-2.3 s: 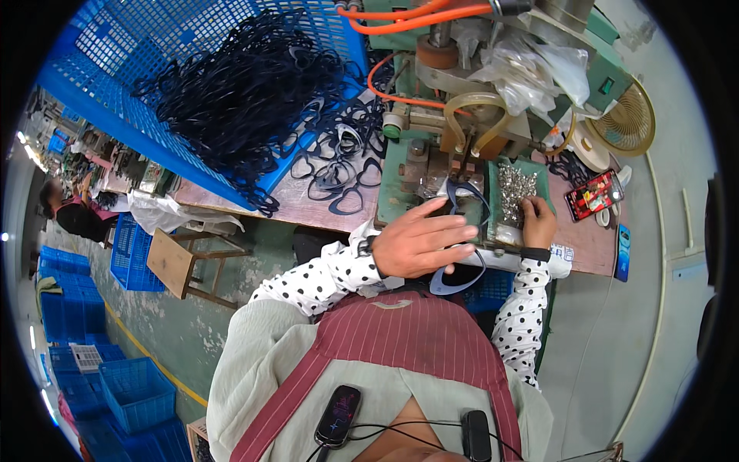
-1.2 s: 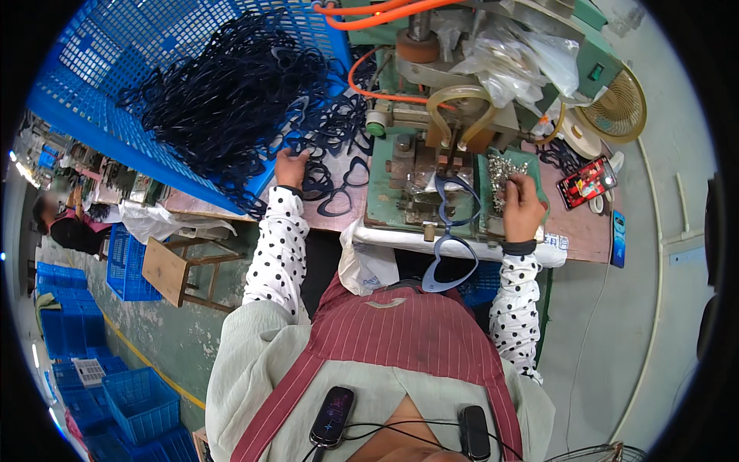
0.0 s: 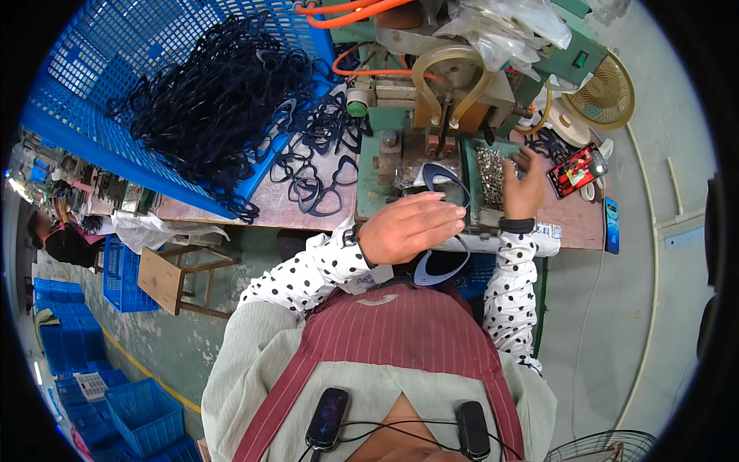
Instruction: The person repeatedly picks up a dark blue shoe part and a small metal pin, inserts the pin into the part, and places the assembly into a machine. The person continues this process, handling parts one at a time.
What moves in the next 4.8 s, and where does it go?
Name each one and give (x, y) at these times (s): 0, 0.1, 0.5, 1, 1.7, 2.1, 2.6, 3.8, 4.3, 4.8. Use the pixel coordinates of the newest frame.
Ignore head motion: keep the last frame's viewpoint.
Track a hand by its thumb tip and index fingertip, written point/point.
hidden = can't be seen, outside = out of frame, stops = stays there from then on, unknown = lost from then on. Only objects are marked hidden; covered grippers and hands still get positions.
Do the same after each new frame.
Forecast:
dark blue heart-shaped plastic frame: hidden hidden hidden (292, 171) (407, 199) (427, 224) (398, 156) (441, 223) (462, 234) (462, 234)
left hand: (437, 237)/(459, 227) (437, 235)/(460, 223) (441, 236)/(463, 225) (296, 169)/(281, 180) (410, 206)/(431, 193) (438, 235)/(457, 224) (386, 146)/(399, 127) (443, 232)/(467, 223) (335, 176)/(319, 172) (317, 157)/(316, 153)
right hand: (506, 162)/(522, 149) (512, 177)/(523, 167) (499, 176)/(504, 170) (511, 176)/(514, 173) (475, 168)/(476, 156) (442, 167)/(457, 148) (435, 166)/(457, 141) (505, 186)/(511, 182) (505, 183)/(507, 180) (499, 173)/(501, 171)

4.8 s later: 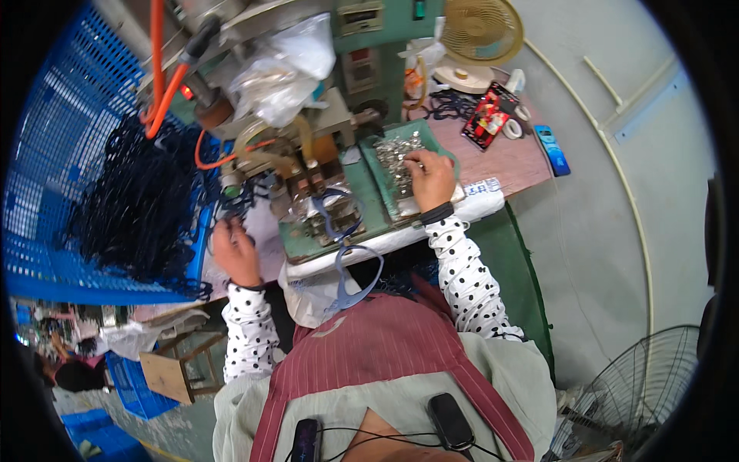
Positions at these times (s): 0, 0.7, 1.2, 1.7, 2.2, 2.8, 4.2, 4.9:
dark blue heart-shaped plastic frame: (231, 210) (350, 250) (371, 238) (373, 236) (374, 236) (374, 236) hidden hidden
dark blue heart-shaped plastic frame: hidden hidden hidden hidden hidden (198, 220) (332, 258) (339, 249)
left hand: (235, 222)/(233, 218) (351, 258)/(360, 243) (358, 255)/(375, 237) (355, 254)/(368, 245) (250, 176)/(251, 167) (204, 221)/(203, 213) (347, 240)/(355, 232) (347, 225)/(357, 215)
right hand: (410, 161)/(411, 158) (333, 189)/(342, 161) (418, 152)/(427, 134) (418, 166)/(422, 162) (423, 163)/(424, 157) (404, 163)/(398, 152) (351, 171)/(361, 143) (424, 172)/(431, 165)

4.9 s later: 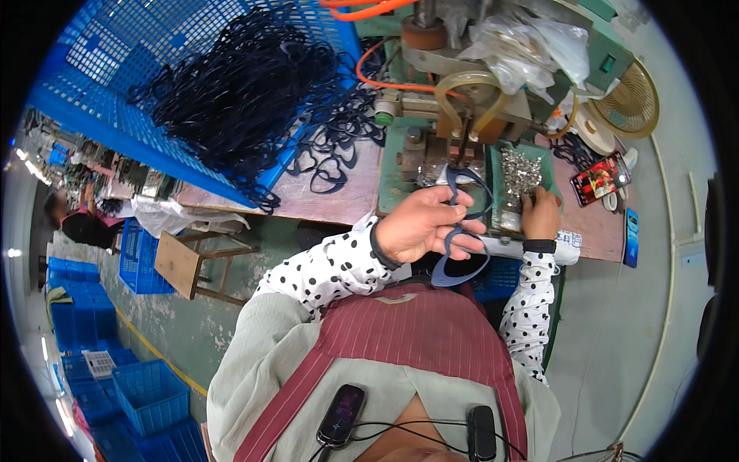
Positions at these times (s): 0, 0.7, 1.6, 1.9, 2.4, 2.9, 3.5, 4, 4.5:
dark blue heart-shaped plastic frame: (461, 226) (476, 233) (476, 233) hidden hidden hidden hidden hidden hidden
dark blue heart-shaped plastic frame: hidden (326, 146) (461, 207) (419, 165) (470, 231) (464, 227) (475, 236) stops
dark blue heart-shaped plastic frame: hidden hidden hidden hidden hidden hidden hidden (324, 165) (446, 222)
left hand: (461, 207)/(468, 202) (316, 150)/(325, 146) (452, 232)/(469, 219) (410, 163)/(422, 147) (456, 239)/(477, 229) (456, 234)/(480, 222) (334, 151)/(315, 147) (327, 150)/(327, 154) (453, 231)/(476, 217)
right hand: (526, 193)/(534, 190) (527, 184)/(533, 184) (501, 173)/(501, 165) (462, 170)/(476, 152) (499, 164)/(519, 146) (526, 198)/(533, 193) (529, 187)/(532, 182) (523, 182)/(525, 176) (467, 174)/(481, 155)

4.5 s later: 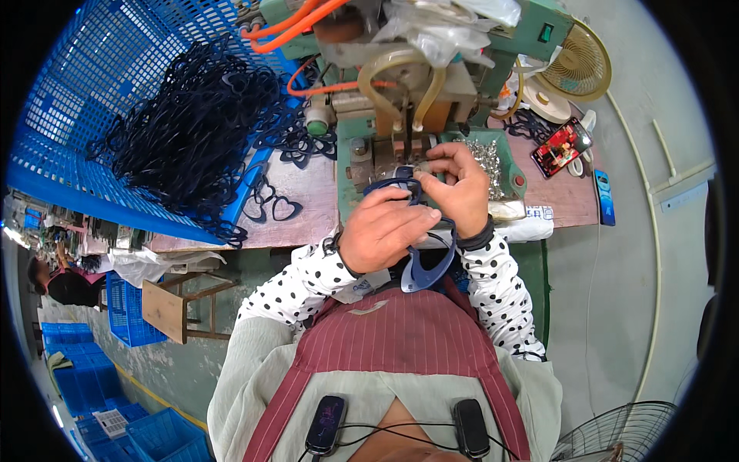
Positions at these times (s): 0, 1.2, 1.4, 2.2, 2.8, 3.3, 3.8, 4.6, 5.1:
dark blue heart-shaped plastic frame: (406, 225) (429, 226) (415, 233) (415, 233) (419, 223) hidden hidden hidden hidden
dark blue heart-shaped plastic frame: (273, 206) (273, 206) hidden hidden (286, 198) (322, 130) (423, 229) stops
dark blue heart-shaped plastic frame: hidden hidden hidden hidden (252, 197) (252, 197) (252, 197) (261, 182) (264, 177)
left hand: (414, 233)/(432, 216) (407, 234)/(418, 216) (303, 183)/(286, 176) (286, 187)/(273, 186) (304, 202)/(295, 200) (338, 151)/(329, 147) (426, 243)/(445, 241) (321, 202)/(330, 190) (268, 179)/(262, 173)
right hand: (419, 174)/(429, 152) (489, 170)/(490, 165) (483, 170)/(486, 165) (463, 163)/(461, 154) (407, 168)/(421, 145) (406, 164)/(432, 135) (484, 153)/(497, 141) (474, 174)/(476, 172) (477, 172)/(478, 168)

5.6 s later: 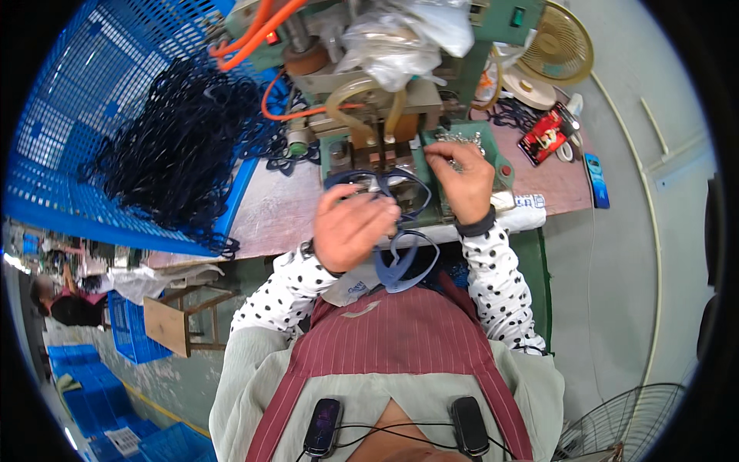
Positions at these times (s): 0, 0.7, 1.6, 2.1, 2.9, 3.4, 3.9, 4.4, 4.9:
dark blue heart-shaped plastic frame: (369, 214) (396, 243) (403, 230) (403, 230) (407, 228) hidden hidden hidden hidden
dark blue heart-shaped plastic frame: hidden hidden hidden hidden (308, 194) (393, 238) (404, 228) (397, 230) (397, 230)
left hand: (386, 226)/(393, 208) (414, 258)/(426, 240) (331, 169)/(329, 152) (295, 157)/(292, 151) (306, 197)/(307, 183) (395, 246)/(411, 232) (401, 233)/(418, 218) (294, 197)/(295, 187) (270, 197)/(277, 179)
right hand: (432, 159)/(430, 152) (402, 161)/(422, 128) (481, 163)/(481, 160) (470, 163)/(472, 160) (405, 171)/(407, 151) (406, 162)/(422, 131) (469, 168)/(474, 156) (469, 162)/(472, 159) (466, 158)/(467, 154)

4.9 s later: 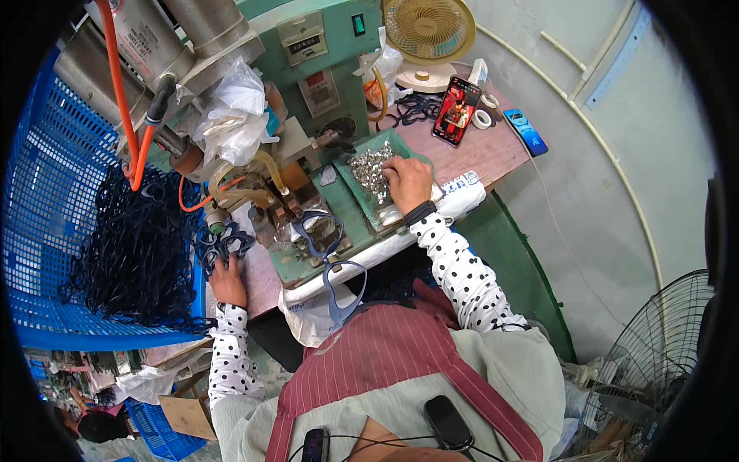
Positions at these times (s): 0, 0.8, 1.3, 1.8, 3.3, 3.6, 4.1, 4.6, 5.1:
dark blue heart-shaped plastic frame: (222, 254) (260, 265) (342, 257) (341, 257) (342, 260) hidden hidden hidden hidden
dark blue heart-shaped plastic frame: hidden hidden hidden hidden (232, 250) (275, 267) (253, 256) (346, 255) (346, 257)
left hand: (230, 270)/(231, 251) (246, 255)/(250, 253) (326, 245)/(341, 238) (326, 247)/(338, 238) (232, 252)/(227, 244) (279, 267)/(272, 249) (257, 244)/(248, 225) (347, 266)/(346, 244) (288, 266)/(286, 257)
right hand: (385, 170)/(384, 167) (316, 214)/(319, 185) (374, 166)/(379, 142) (388, 181)/(390, 176) (319, 211)/(319, 187) (300, 211)/(310, 178) (307, 208)/(318, 171) (404, 175)/(408, 161) (392, 171)/(393, 167)

